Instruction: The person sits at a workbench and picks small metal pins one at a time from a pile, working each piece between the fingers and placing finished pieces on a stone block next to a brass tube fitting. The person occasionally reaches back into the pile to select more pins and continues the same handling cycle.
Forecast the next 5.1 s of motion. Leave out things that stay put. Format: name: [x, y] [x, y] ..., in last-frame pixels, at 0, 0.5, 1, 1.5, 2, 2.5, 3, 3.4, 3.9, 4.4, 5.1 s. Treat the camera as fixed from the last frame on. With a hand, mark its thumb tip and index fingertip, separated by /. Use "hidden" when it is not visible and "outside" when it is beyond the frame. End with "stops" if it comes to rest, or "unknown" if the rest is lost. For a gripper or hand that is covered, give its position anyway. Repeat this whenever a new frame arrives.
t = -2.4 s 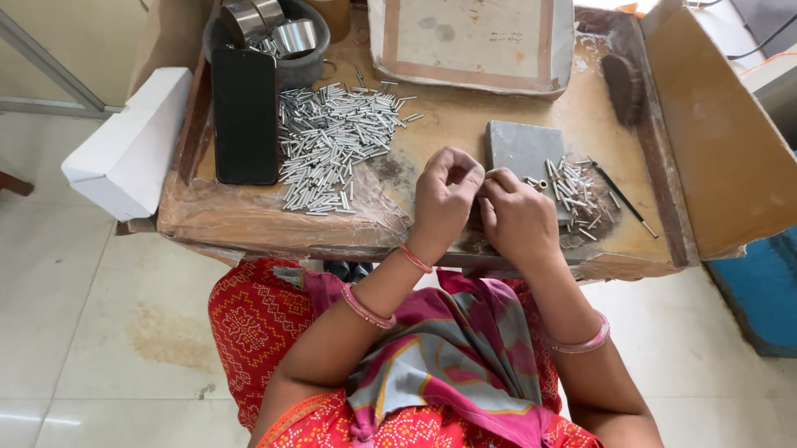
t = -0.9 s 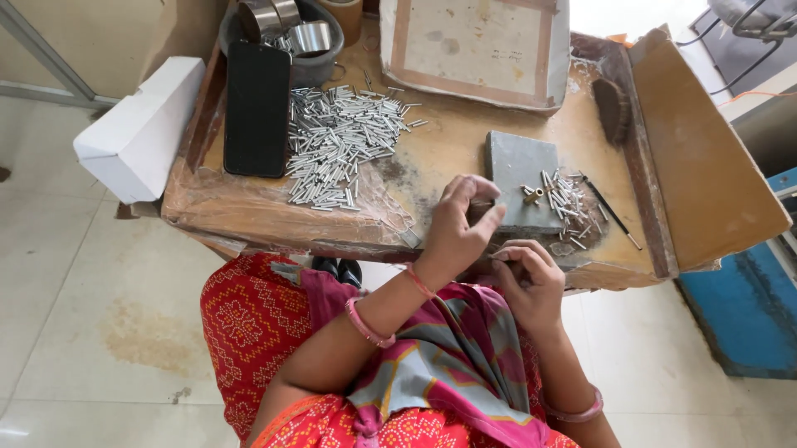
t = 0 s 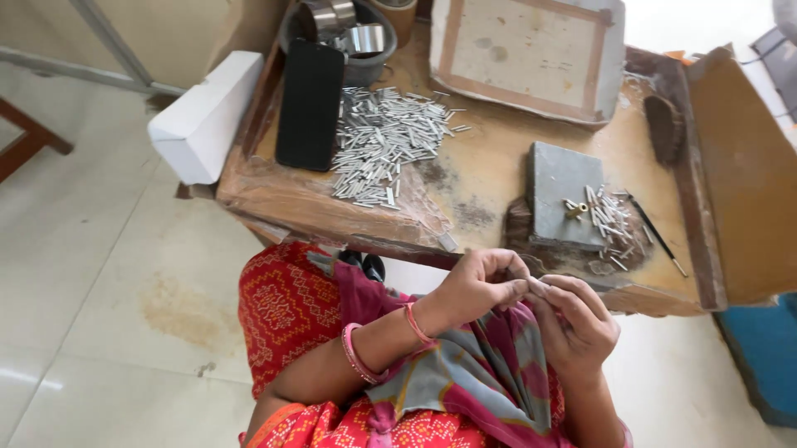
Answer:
small metal pin: hidden hidden hidden hidden [532, 279] [531, 292] [526, 287] [531, 291] [539, 294] [540, 295] [542, 301]
left hand: [522, 286]/[523, 283] [403, 187]/[410, 192] [434, 202]/[450, 188] [526, 275]/[533, 267] [525, 299]/[540, 285] [527, 296]/[519, 290] [522, 296]/[514, 286] [519, 294]/[512, 285] [530, 291]/[518, 295] [535, 296]/[522, 291] [538, 302]/[521, 301]
right hand: [531, 294]/[539, 285] [525, 289]/[529, 281] [524, 284]/[528, 276] [543, 276]/[534, 272] [542, 301]/[538, 284] [549, 303]/[550, 296] [537, 296]/[542, 289] [533, 302]/[549, 267] [545, 300]/[553, 284] [550, 299]/[556, 293] [544, 306]/[554, 301]

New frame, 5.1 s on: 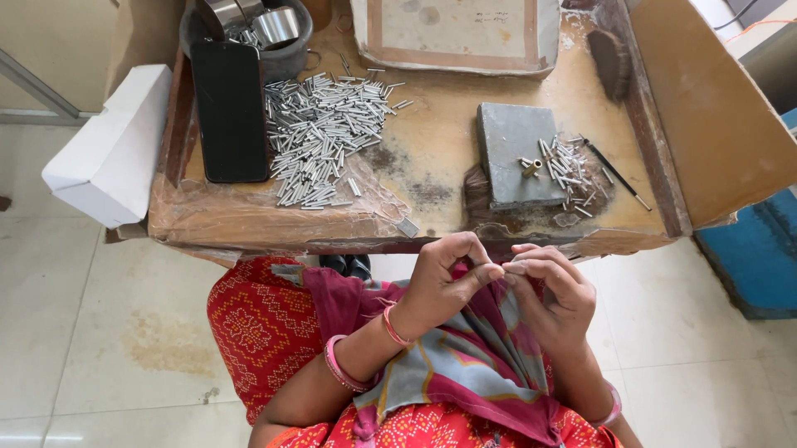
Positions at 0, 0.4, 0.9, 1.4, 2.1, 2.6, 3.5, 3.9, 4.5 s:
small metal pin: [503, 269] [505, 275] [505, 275] [507, 276] [496, 272] [503, 275] [512, 290] [509, 295] [512, 288]
left hand: [500, 271]/[483, 273] [501, 279]/[487, 280] [498, 273]/[487, 283] [498, 274]/[489, 288] [497, 279]/[482, 276] [500, 278]/[479, 277] [510, 295]/[487, 291] [511, 301]/[488, 292] [515, 294]/[493, 297]
right hand: [506, 274]/[514, 267] [508, 280]/[514, 278] [512, 283]/[518, 273] [525, 277]/[529, 273] [502, 281]/[505, 270] [505, 281]/[512, 277] [511, 298]/[523, 292] [515, 299]/[520, 293] [522, 295]/[522, 289]

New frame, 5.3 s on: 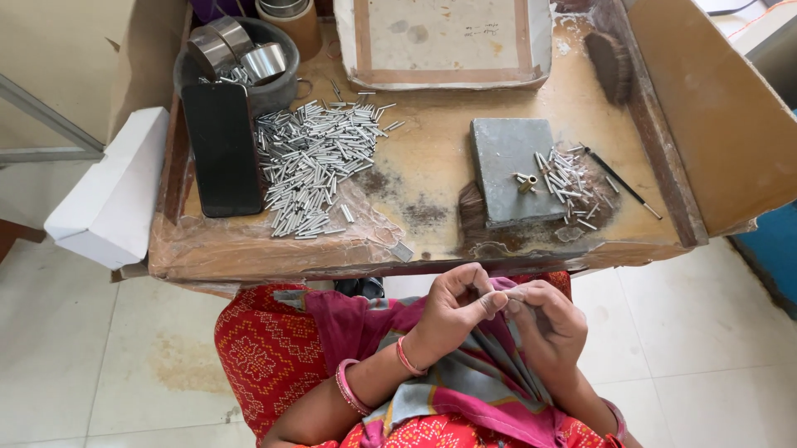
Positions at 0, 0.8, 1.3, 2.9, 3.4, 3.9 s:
left hand: [502, 296]/[488, 303] [508, 316]/[489, 315] [485, 295]/[477, 300] [494, 236]/[495, 228] unknown
right hand: [512, 302]/[513, 297] [520, 313]/[515, 309] [505, 290]/[500, 281] [611, 218]/[631, 206] [586, 176]/[592, 167] [581, 169]/[595, 156]

